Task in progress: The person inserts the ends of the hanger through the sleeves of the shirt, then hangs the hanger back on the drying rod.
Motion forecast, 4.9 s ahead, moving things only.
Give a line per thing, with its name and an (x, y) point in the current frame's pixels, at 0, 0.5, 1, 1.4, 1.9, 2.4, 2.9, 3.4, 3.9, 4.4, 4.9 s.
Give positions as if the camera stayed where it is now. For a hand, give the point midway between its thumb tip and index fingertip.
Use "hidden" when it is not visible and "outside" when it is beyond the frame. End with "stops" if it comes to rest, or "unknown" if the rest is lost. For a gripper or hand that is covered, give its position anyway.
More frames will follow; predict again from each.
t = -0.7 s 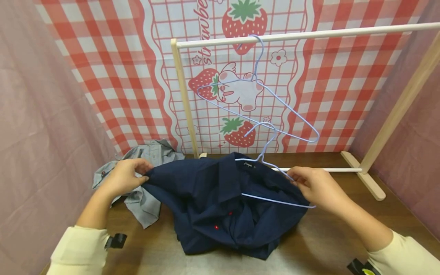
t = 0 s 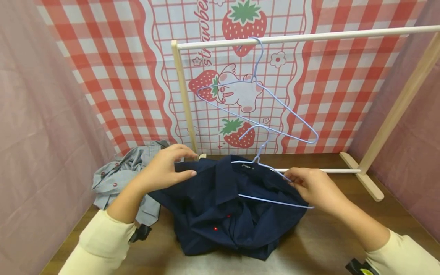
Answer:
light blue wire hanger: (256, 162) (253, 162) (249, 162) (244, 163) (239, 165) (237, 164) (234, 163) (232, 161) (230, 159) (228, 157) (228, 155)
left hand: (200, 165) (226, 161) (229, 166) (227, 166) (226, 166) (224, 165) (222, 164) (220, 163) (218, 160) (217, 159) (216, 157)
right hand: (291, 181) (289, 180) (288, 178) (284, 178) (279, 180) (285, 180) (296, 179) (292, 183) (295, 186) (307, 176) (309, 173)

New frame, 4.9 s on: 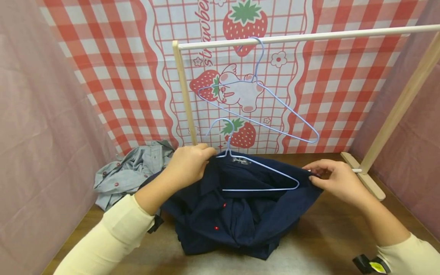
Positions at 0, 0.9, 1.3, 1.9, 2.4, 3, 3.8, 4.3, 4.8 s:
navy shirt with red buttons: (232, 205) (233, 206) (234, 206) (234, 204) (235, 203) (236, 203) (249, 198) (253, 205) (254, 207)
light blue wire hanger: (228, 154) (234, 152) (237, 152) (233, 153) (229, 153) (227, 153) (225, 134) (230, 147) (238, 153)
left hand: (217, 157) (223, 157) (225, 157) (222, 157) (218, 158) (216, 157) (213, 141) (219, 151) (225, 156)
right hand: (309, 173) (275, 179) (258, 183) (259, 183) (295, 159) (299, 164) (318, 148) (308, 164) (285, 161)

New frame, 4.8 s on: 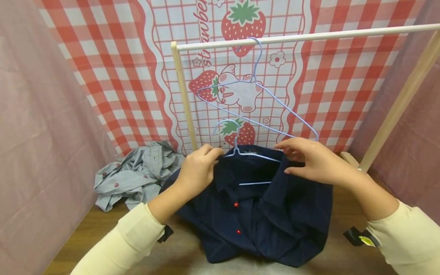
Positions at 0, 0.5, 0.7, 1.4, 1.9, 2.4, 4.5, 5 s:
navy shirt with red buttons: (253, 207) (253, 208) (253, 208) (253, 210) (254, 210) (253, 209) (251, 201) (260, 195)
light blue wire hanger: (236, 153) (239, 155) (242, 156) (244, 157) (248, 155) (245, 156) (227, 140) (220, 137)
left hand: (224, 156) (227, 158) (229, 159) (231, 161) (223, 161) (221, 161) (204, 148) (199, 145)
right hand: (283, 161) (277, 162) (274, 162) (271, 164) (277, 162) (283, 165) (323, 188) (351, 161)

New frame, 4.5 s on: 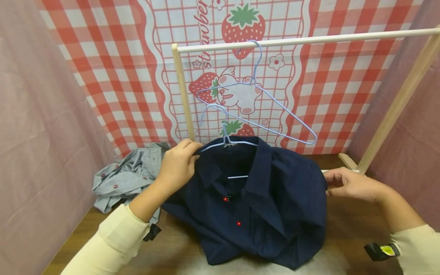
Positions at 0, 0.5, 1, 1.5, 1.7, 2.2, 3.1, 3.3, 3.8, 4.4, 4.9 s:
navy shirt with red buttons: (251, 202) (260, 196) (261, 198) (261, 203) (261, 203) (262, 204) (261, 205) (262, 206) (266, 209) (275, 211) (286, 209)
light blue wire hanger: (227, 141) (220, 138) (229, 143) (235, 146) (235, 146) (242, 148) (256, 151) (262, 154) (284, 158) (313, 163) (328, 162)
left hand: (204, 149) (199, 146) (208, 150) (213, 153) (214, 153) (218, 153) (224, 157) (223, 155) (208, 137) (192, 122) (190, 114)
right hand: (322, 189) (350, 162) (350, 166) (339, 167) (330, 169) (283, 157) (284, 160) (291, 163) (313, 168) (342, 177) (357, 178)

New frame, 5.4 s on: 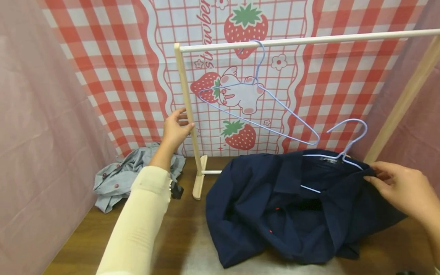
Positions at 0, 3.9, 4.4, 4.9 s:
navy shirt with red buttons: (296, 207) hidden hidden (357, 168)
light blue wire hanger: (341, 157) hidden hidden (376, 76)

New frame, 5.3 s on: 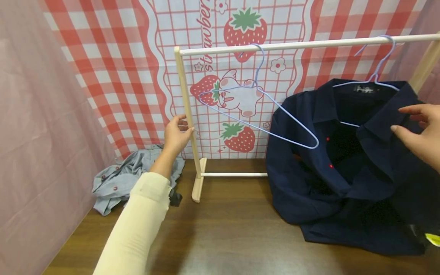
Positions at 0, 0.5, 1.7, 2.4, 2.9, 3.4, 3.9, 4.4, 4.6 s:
gray shirt: (133, 174) (133, 174) (133, 174) (133, 174) (133, 174) (133, 174) (133, 174) (148, 179) (145, 179)
left hand: (194, 122) (192, 141) (178, 168) (148, 174) (131, 177) (122, 173) (132, 174) (138, 185) (138, 189)
right hand: (397, 118) (352, 158) (254, 183) (215, 187) (193, 190) (177, 194) (179, 189) stops

